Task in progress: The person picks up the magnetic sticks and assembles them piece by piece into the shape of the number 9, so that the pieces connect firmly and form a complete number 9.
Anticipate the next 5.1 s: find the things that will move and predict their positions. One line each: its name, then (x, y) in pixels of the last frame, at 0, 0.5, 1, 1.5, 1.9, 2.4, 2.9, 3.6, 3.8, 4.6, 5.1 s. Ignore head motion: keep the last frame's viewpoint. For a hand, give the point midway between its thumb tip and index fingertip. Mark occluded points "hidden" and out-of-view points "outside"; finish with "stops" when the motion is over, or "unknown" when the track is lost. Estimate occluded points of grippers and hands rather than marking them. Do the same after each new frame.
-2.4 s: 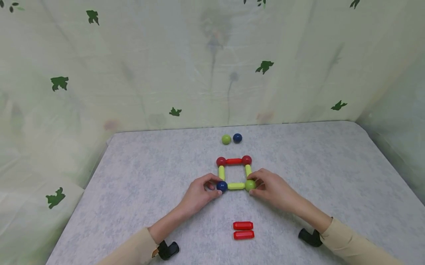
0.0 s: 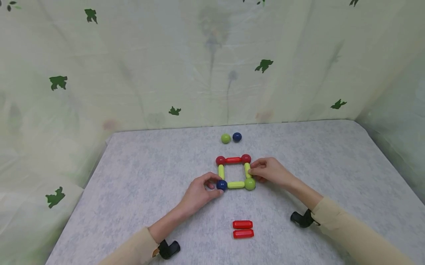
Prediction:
red magnetic stick: (243, 225) (243, 225) (242, 224) (243, 219) (256, 204) (255, 199) (252, 199) stops
right hand: (243, 170) (246, 188) (233, 223) (230, 222) (244, 204) (248, 195) (246, 196) (253, 182) (251, 172) (234, 145) (229, 135)

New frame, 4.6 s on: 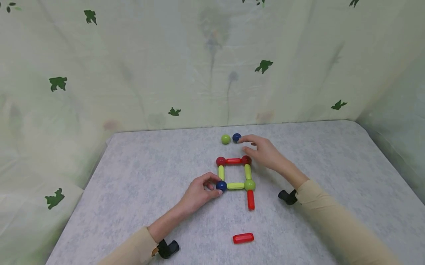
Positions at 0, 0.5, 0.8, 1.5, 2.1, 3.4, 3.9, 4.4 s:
dark blue magnetic ball: (237, 138) (237, 138) (237, 138) (239, 140) (245, 165) (255, 220) (254, 217) (254, 216)
right hand: (234, 146) (229, 136) (228, 137) (229, 143) (235, 168) (245, 222) stops

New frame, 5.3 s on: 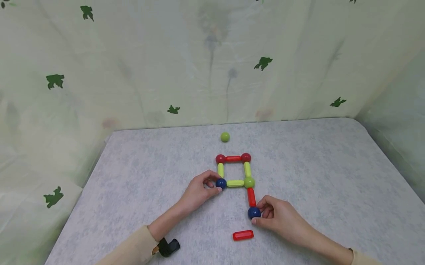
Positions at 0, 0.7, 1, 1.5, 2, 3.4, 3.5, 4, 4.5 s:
red magnetic stick: (243, 236) (243, 236) (243, 236) (243, 237) (237, 223) (238, 213) stops
left hand: (215, 183) (214, 190) (231, 222) (236, 240) (230, 225) (230, 215) (229, 215) (217, 194) (208, 157)

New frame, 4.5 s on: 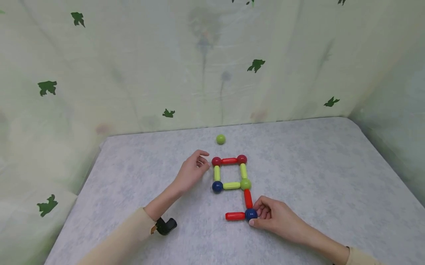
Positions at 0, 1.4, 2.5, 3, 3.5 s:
lime green magnetic ball: (221, 139) (221, 139) (204, 147) (208, 182) (214, 210)
left hand: (204, 160) (216, 137) (199, 146) (205, 182) (210, 209)

